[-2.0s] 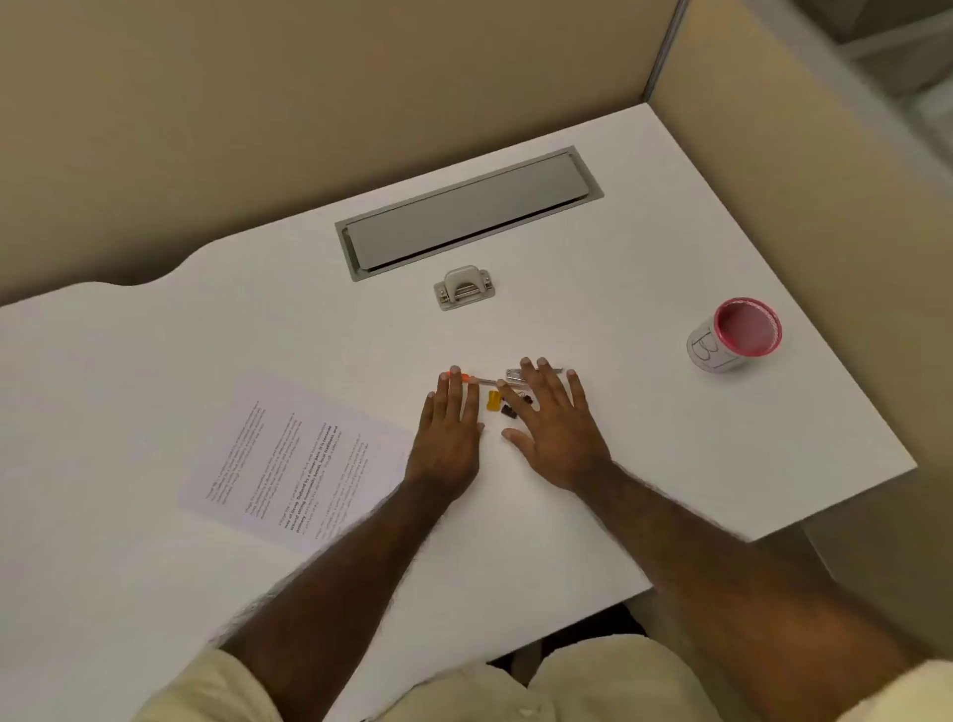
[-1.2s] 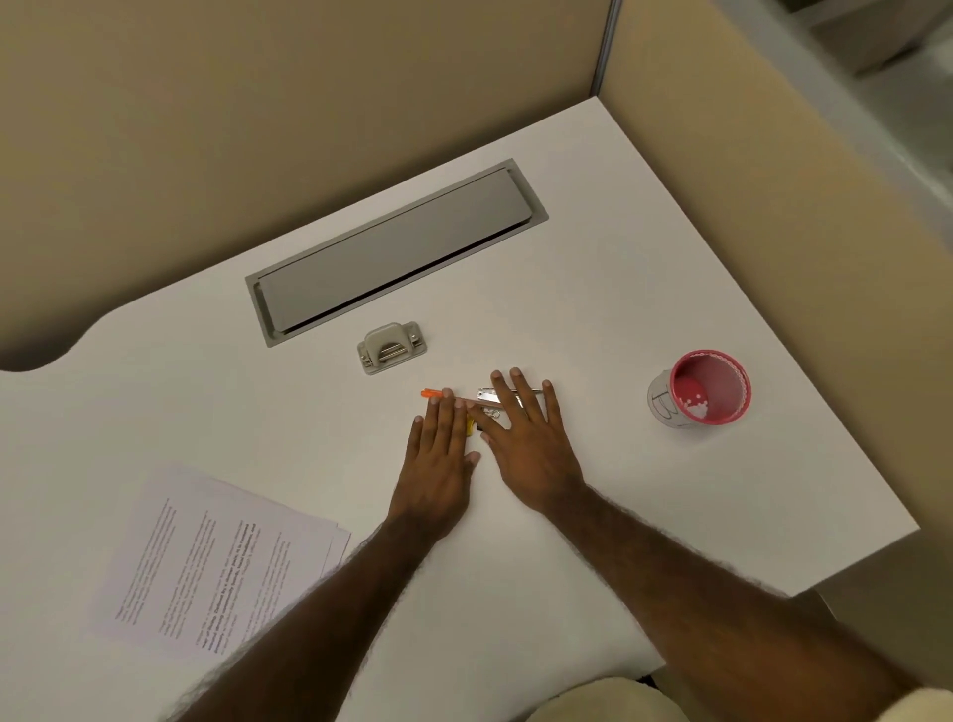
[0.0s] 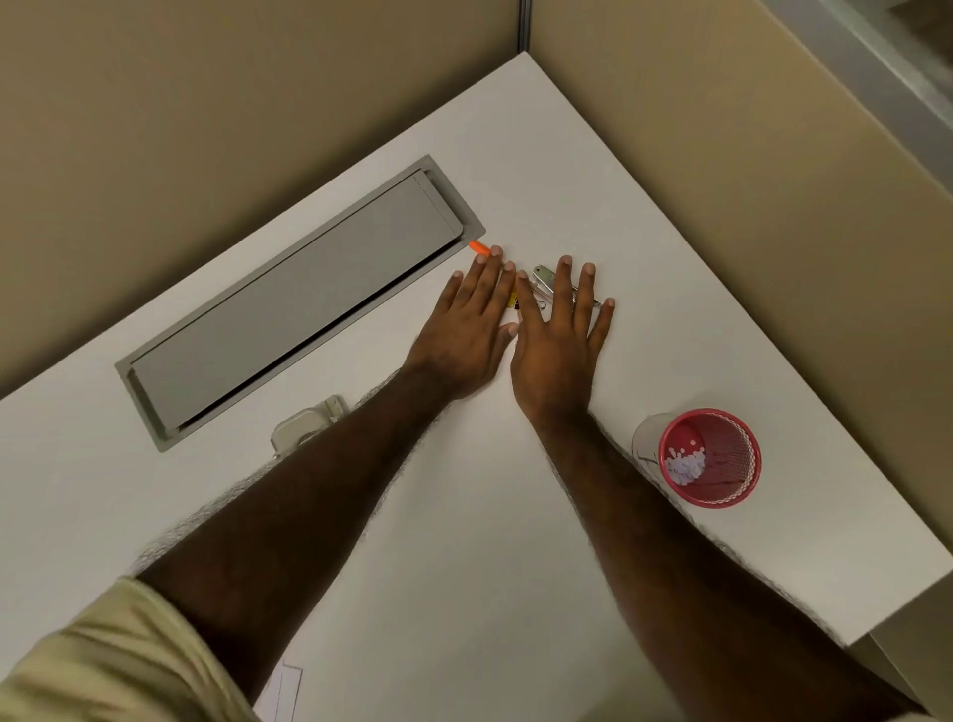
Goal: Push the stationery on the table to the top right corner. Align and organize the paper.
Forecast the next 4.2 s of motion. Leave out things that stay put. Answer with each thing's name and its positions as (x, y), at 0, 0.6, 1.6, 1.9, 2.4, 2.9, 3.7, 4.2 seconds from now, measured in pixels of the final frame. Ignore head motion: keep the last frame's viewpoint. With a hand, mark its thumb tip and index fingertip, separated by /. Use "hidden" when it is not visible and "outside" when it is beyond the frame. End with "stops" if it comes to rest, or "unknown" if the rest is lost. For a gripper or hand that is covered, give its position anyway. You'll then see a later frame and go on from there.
stack of printed paper sheets: (280, 697) (280, 697) (280, 697) outside outside outside outside outside
pen with orange cap: (488, 255) (509, 268) (498, 278) stops
left hand: (518, 318)/(505, 263) (503, 342)/(473, 283) outside/(194, 703) outside outside outside outside outside
right hand: (507, 327)/(536, 265) (496, 337)/(526, 282) (265, 707)/(280, 622) outside/(239, 671) outside/(231, 671) outside/(252, 664) outside/(254, 669) (262, 713)/(297, 665)

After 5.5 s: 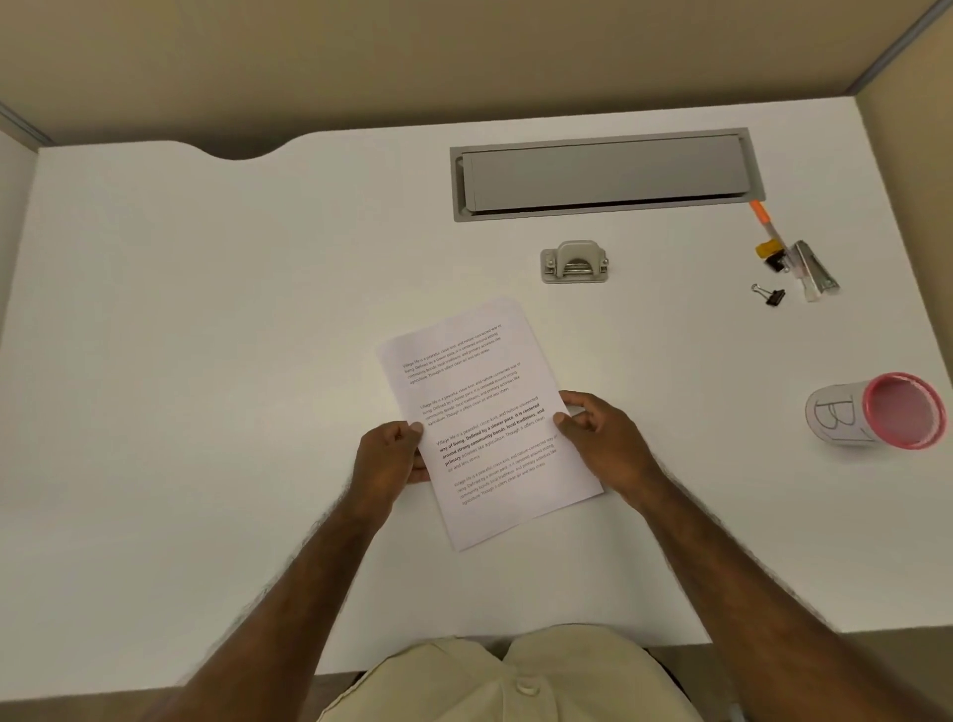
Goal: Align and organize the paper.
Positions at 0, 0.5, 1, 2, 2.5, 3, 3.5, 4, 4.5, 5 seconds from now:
stack of printed paper sheets: (488, 421) (491, 428) (491, 429) (531, 406) (528, 423) (527, 458) (547, 470) (548, 465) stops
left hand: (417, 426)/(430, 443) (415, 423)/(428, 440) (414, 426)/(430, 436) (442, 471)/(454, 456) (466, 467)/(460, 443) (446, 470)/(451, 449) (458, 470)/(464, 452) (456, 457)/(461, 451) stops
right hand: (558, 413)/(559, 397) (576, 428)/(567, 414) (564, 427)/(564, 412) (589, 452)/(587, 440) (569, 484)/(570, 468) (653, 435)/(633, 439) (641, 411)/(630, 421) (624, 416)/(632, 428) (627, 425)/(625, 423) (635, 459)/(636, 437)

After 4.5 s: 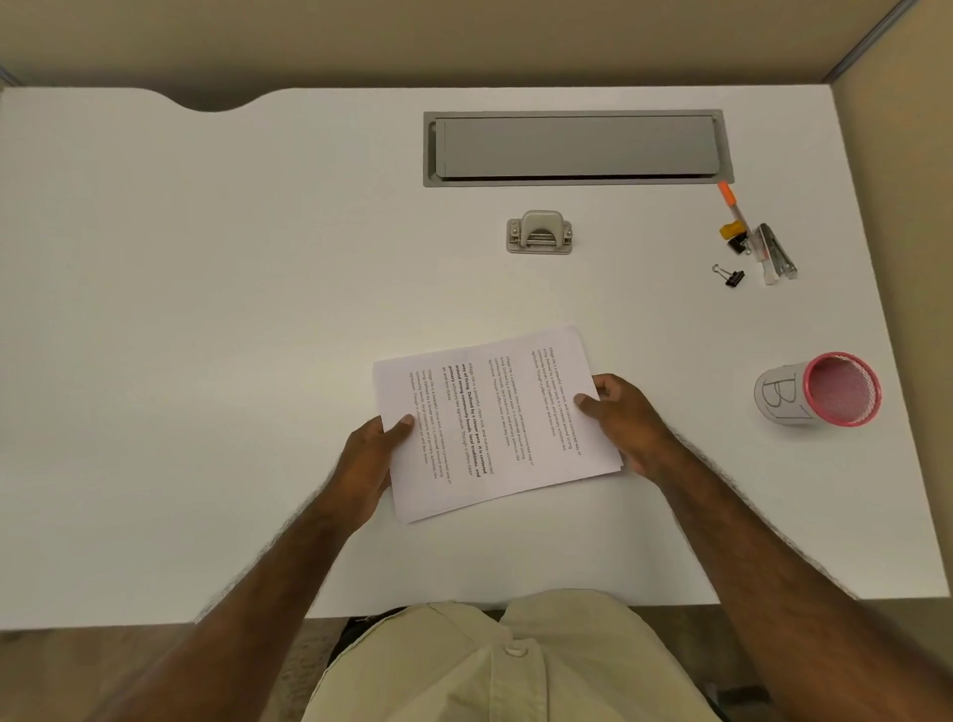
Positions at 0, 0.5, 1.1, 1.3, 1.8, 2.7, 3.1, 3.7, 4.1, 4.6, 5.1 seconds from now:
stack of printed paper sheets: (496, 421) (496, 421) (498, 420) (496, 419) (502, 398) (499, 381) (522, 368) (535, 359) (537, 361) (536, 384) (520, 409)
left hand: (410, 419)/(417, 415) (406, 421)/(413, 417) (408, 423)/(413, 416) (408, 425)/(412, 416) (410, 413)/(420, 404) (411, 404)/(415, 388) (431, 386)/(436, 372) (446, 373)/(450, 356) (448, 377)/(451, 364) (414, 315)/(438, 332) (485, 347)/(493, 371)
right hand: (578, 394)/(577, 392) (583, 426)/(586, 406) (586, 419)/(587, 411) (583, 404)/(584, 411) (593, 405)/(586, 403) (594, 393)/(585, 379) (600, 395)/(582, 381) (554, 408)/(558, 385) (551, 411)/(561, 387) (570, 423)/(568, 397) (571, 430)/(559, 407)

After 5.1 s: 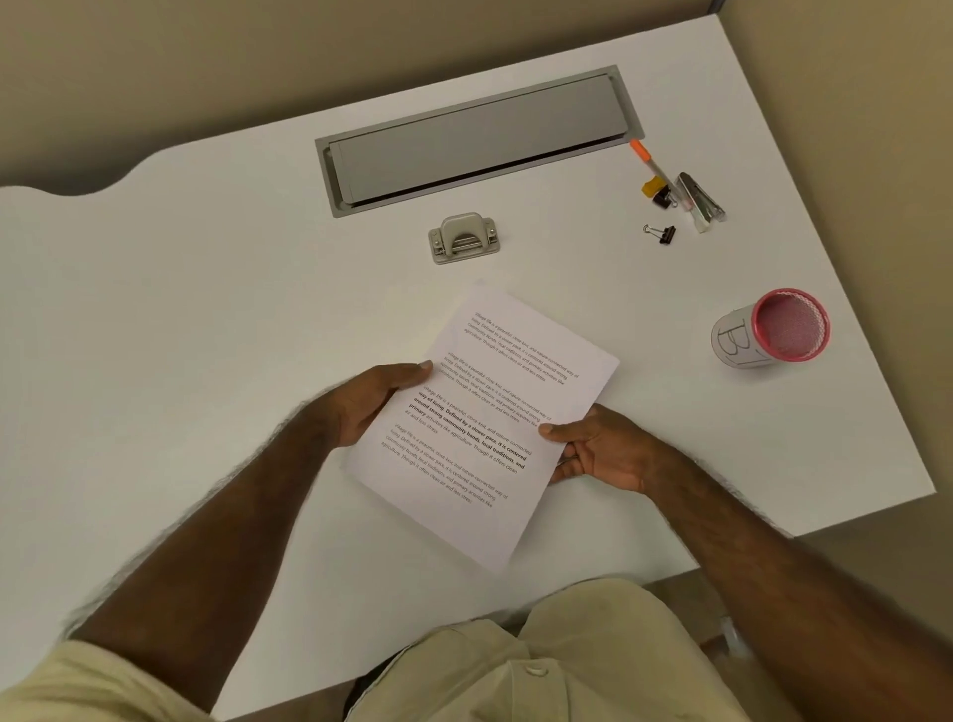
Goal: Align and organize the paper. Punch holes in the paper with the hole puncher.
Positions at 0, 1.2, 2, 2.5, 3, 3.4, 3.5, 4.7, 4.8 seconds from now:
stack of printed paper sheets: (484, 424) (479, 414) (481, 420) (503, 402) (508, 386) (495, 385) (493, 387) (486, 320) (487, 320)
left hand: (433, 372)/(450, 391) (432, 395)/(443, 389) (433, 399)/(442, 394) (404, 422)/(419, 416) (416, 429)/(424, 429) (405, 428)/(416, 423) (399, 425)/(412, 421) (435, 256)/(454, 211) (434, 253)/(454, 210)
right hand: (538, 434)/(523, 411) (551, 409)/(541, 405) (545, 421)/(530, 411) (565, 417)/(551, 404) (560, 417)/(550, 401) (553, 413)/(546, 399) (553, 417)/(547, 400) (527, 367)/(528, 354) (526, 369)/(527, 357)

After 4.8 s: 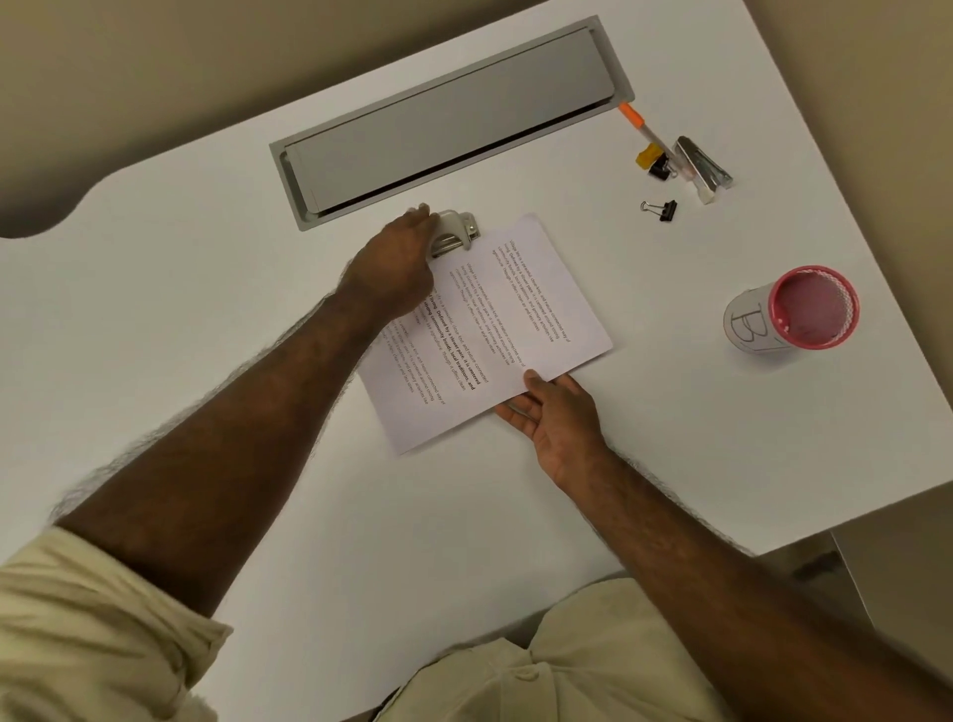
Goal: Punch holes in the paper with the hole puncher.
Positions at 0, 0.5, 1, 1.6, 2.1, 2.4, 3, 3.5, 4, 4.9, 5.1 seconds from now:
stack of printed paper sheets: (476, 329) (475, 323) (460, 317) (467, 313) (469, 313) (471, 313) (470, 312) (471, 313) (469, 316) (474, 321) (485, 338)
left hand: (411, 265)/(428, 212) (412, 262)/(427, 214) (415, 253)/(427, 234) (409, 178)/(432, 171) (442, 175)/(450, 176) (460, 154)/(441, 176) (458, 158)/(449, 159) (464, 158)/(438, 105) (465, 151)/(440, 100) (437, 244)/(436, 197) (438, 243)/(436, 195)
right hand: (523, 379)/(524, 364) (520, 374)/(522, 358) (504, 367)/(509, 350) (515, 366)/(518, 349) (518, 362)/(521, 347) (519, 362)/(520, 345) (518, 360)/(520, 343) (519, 359)/(520, 340) (518, 361)/(520, 342) (520, 369)/(519, 354) (532, 386)/(532, 369)

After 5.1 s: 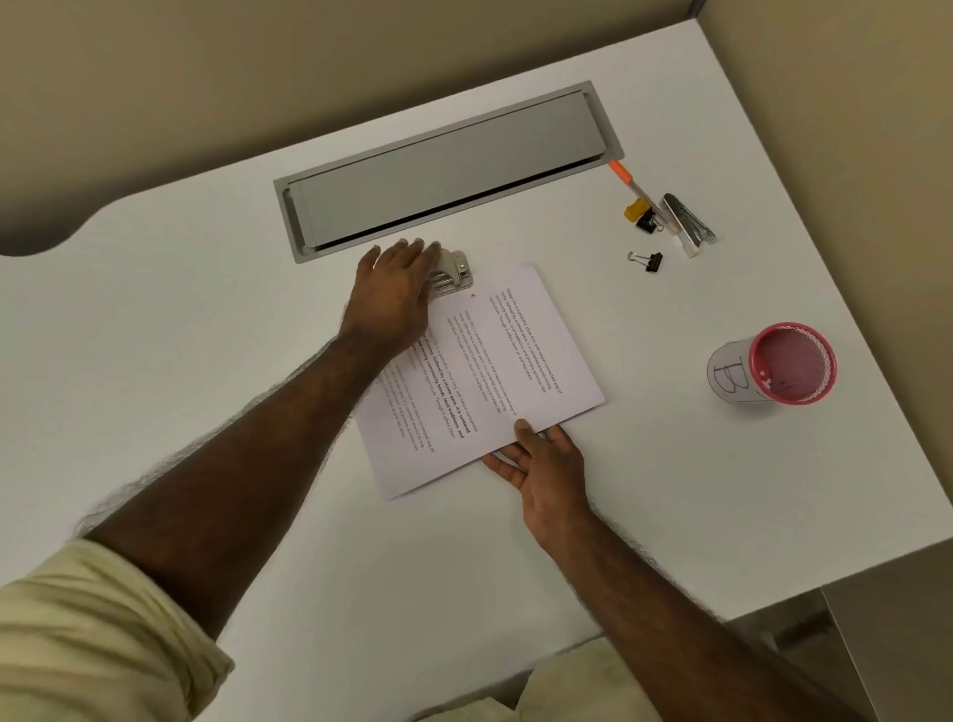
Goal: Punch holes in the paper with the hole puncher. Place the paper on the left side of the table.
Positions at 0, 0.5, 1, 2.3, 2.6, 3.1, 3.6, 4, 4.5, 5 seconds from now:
stack of printed paper sheets: (471, 377) (483, 408) (483, 371) (451, 406) (446, 414) (456, 414) (514, 389) (483, 371) (483, 404) (488, 409)
left hand: (428, 282)/(429, 236) (411, 308)/(420, 313) (375, 354)/(388, 360) (346, 429)/(354, 397) (351, 435)/(356, 403) (358, 436)/(366, 411) (351, 432)/(301, 381) (372, 454)/(380, 406) (374, 446)/(375, 421) (361, 443)/(365, 409)
right hand: (516, 427)/(517, 410) (551, 450)/(546, 428) (573, 405)/(559, 390) (561, 427)/(547, 400) (551, 432)/(546, 399) (556, 430)/(551, 400) (584, 402)/(580, 388) (554, 450)/(557, 447) (597, 446)/(601, 422) (612, 387)/(608, 365)

